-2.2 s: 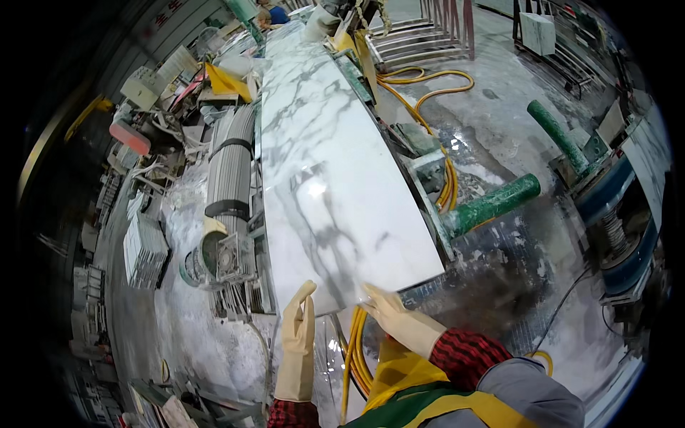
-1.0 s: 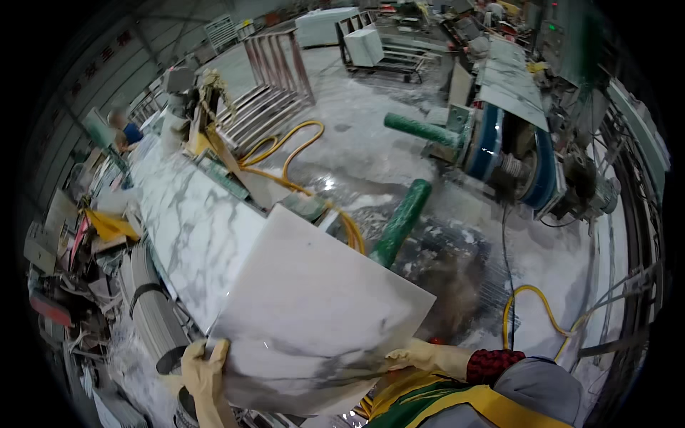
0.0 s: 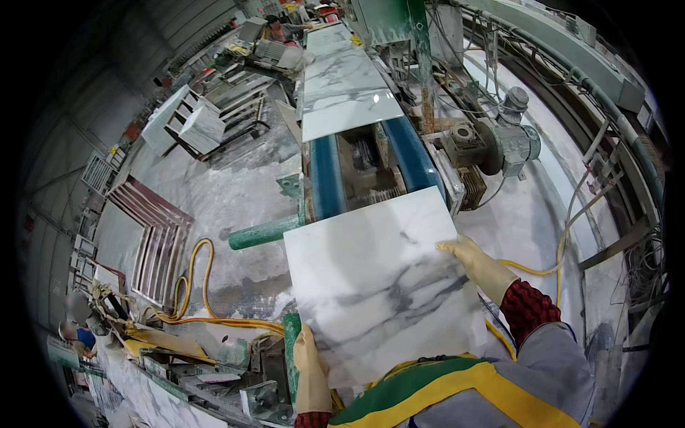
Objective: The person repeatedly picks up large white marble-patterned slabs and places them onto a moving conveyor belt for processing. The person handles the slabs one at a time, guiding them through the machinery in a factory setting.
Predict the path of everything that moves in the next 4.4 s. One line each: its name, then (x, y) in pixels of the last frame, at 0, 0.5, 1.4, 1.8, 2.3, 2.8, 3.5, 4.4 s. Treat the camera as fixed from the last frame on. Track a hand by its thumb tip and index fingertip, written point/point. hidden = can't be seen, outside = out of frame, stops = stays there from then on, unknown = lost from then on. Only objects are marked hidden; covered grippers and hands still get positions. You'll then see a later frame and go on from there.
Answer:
white marble slab with a dark vein band: (380, 284) (382, 239) (370, 192) (373, 185) (375, 185) (371, 176) (370, 172) (360, 148)
left hand: (304, 326)/(315, 333) (311, 260)/(319, 265) (310, 255)/(319, 259) (317, 250)/(329, 252) (329, 242)/(346, 249) (326, 233)/(342, 237) (322, 231)/(339, 234) (342, 195)/(339, 178)
right hand: (439, 247)/(436, 245) (438, 205)/(440, 208) (445, 229)/(442, 241) (445, 228)/(438, 229) (437, 224)/(432, 235) (432, 211)/(426, 224) (433, 208)/(427, 222) (395, 183)/(390, 164)

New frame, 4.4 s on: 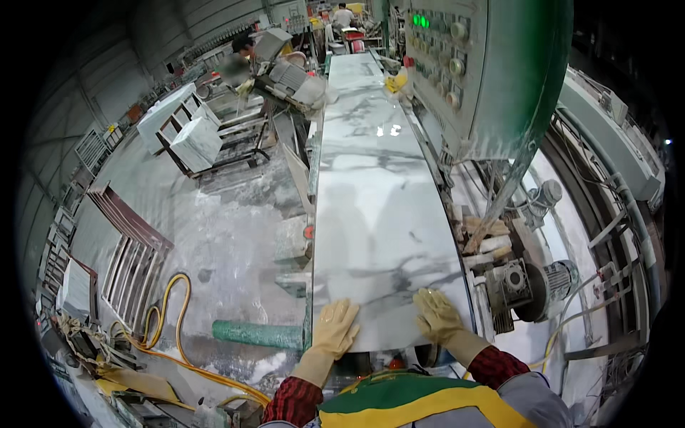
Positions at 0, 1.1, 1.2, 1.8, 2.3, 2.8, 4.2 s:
white marble slab with a dark vein band: (387, 267) (379, 253) stops
left hand: (357, 326)/(356, 306) (355, 314)/(355, 300) (355, 312)/(355, 299) (351, 306)/(353, 295) (351, 301)/(353, 291) (351, 298)/(352, 289) (308, 364)/(299, 354)
right hand: (420, 317)/(419, 295) (423, 309)/(420, 290) (423, 308)/(420, 289) (366, 333)/(358, 314) (426, 323)/(424, 304) (455, 316)/(457, 301) (436, 301)/(437, 284)

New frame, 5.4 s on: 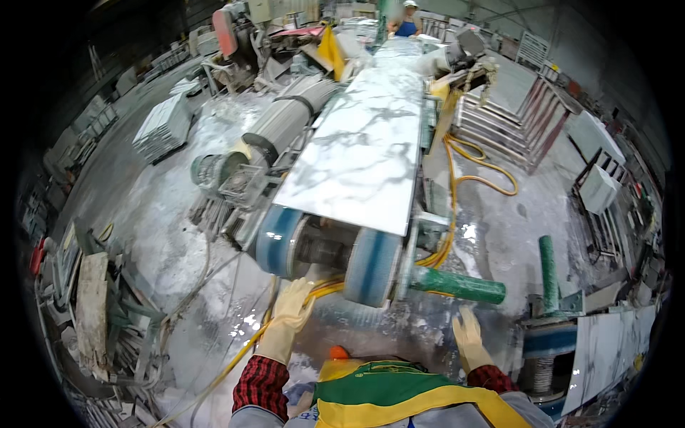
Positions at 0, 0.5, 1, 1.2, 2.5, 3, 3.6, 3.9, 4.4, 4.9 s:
left hand: (312, 298)/(311, 283) (279, 277)/(277, 258) (282, 244)/(279, 220) (298, 231)/(293, 204) (307, 212)/(310, 194) (307, 210)/(310, 193) (304, 205)/(307, 191) (302, 207)/(304, 193) (305, 213)/(307, 199) (303, 218)/(305, 202)
right hand: (456, 321)/(462, 311) (380, 227)/(385, 206) (368, 197)/(379, 182) (370, 202)/(382, 187) (387, 211)/(395, 196) (382, 222)/(393, 207) (375, 255)/(389, 239) (374, 258)/(388, 243) (381, 258)/(389, 250) (377, 239)/(388, 223)

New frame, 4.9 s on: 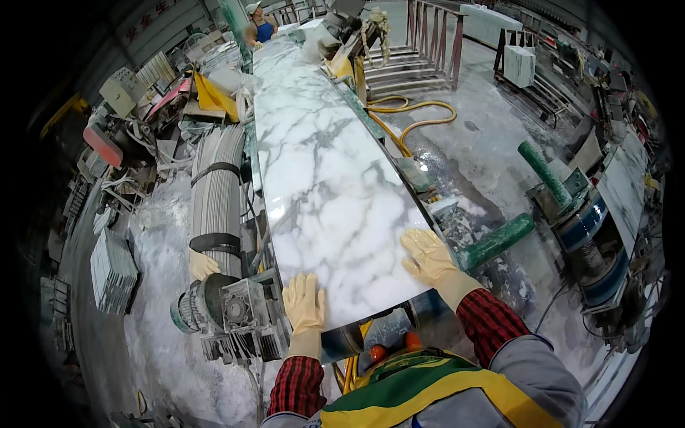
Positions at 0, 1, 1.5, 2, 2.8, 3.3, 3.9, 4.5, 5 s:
white marble slab with webbed grey veins: (348, 241) (348, 241) (348, 241) (348, 241) (348, 241) (348, 241) (348, 241) (366, 265) (373, 283)
left hand: (322, 292)/(311, 276) (323, 298)/(313, 282) (324, 298)/(314, 283) (323, 301)/(313, 285) (324, 307)/(313, 290) (323, 311)/(313, 294) (355, 334)/(342, 313) (365, 330)/(363, 308) (346, 252)/(342, 230)
right hand: (406, 261)/(406, 239) (411, 258)/(410, 238) (436, 296)/(435, 279) (441, 308)/(440, 289) (445, 316)/(443, 296) (446, 320)/(445, 318) (391, 329)/(377, 339) (396, 323)/(389, 326) (405, 349)/(400, 354)

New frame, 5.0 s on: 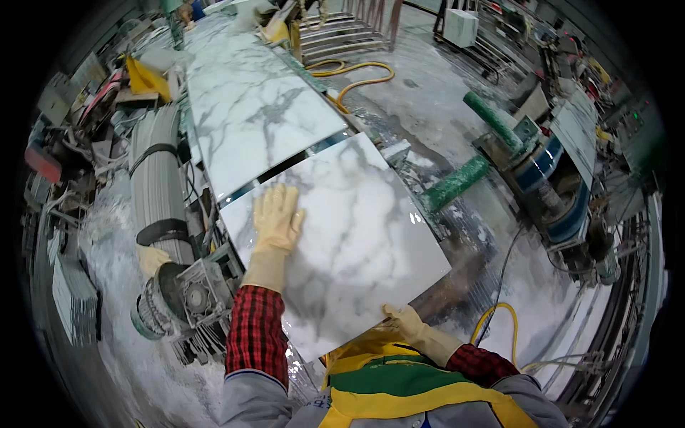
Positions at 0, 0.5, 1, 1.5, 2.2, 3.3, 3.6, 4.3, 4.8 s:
white marble slab with webbed grey veins: (334, 241) (332, 233) (397, 240) (519, 194) (546, 208) (563, 171) (564, 168) (558, 171) (555, 174)
left hand: (299, 212)/(291, 189) (269, 196)/(255, 188) (299, 256)/(279, 264) (463, 165)/(446, 179) (506, 170)/(494, 177) (513, 156)/(507, 166) (516, 153)/(510, 165) (514, 153)/(507, 163) (512, 157)/(501, 169)
right hand: (382, 304)/(377, 311) (369, 305)/(366, 305) (411, 291)/(406, 288) (535, 248)/(534, 239) (557, 240)/(553, 241) (563, 236)/(556, 241) (565, 231)/(556, 238) (553, 242)/(550, 245) (558, 238)/(545, 247)

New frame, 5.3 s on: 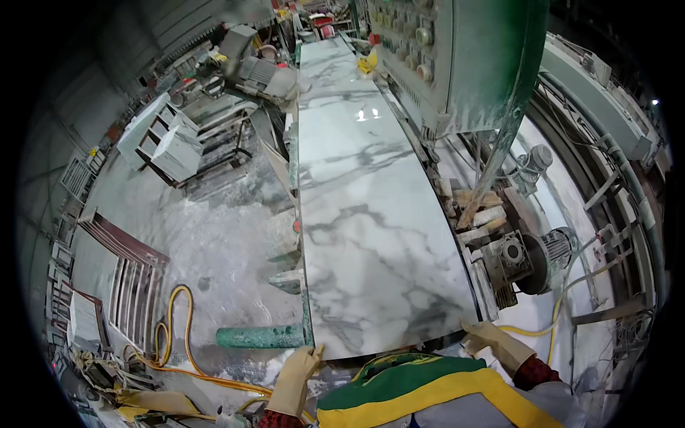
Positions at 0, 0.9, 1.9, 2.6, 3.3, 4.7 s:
white marble slab with webbed grey veins: (383, 273) (381, 263) (383, 256) (382, 250) stops
left hand: (322, 346)/(316, 355) (352, 319)/(348, 300) (348, 307)/(344, 292) (347, 302)/(344, 287) (352, 319)/(348, 304) (398, 365)/(400, 353)
right hand: (463, 323)/(465, 337) (428, 308)/(427, 286) (423, 319)/(416, 308) (435, 292)/(432, 275) (442, 303)/(440, 286) (448, 314)/(449, 293)

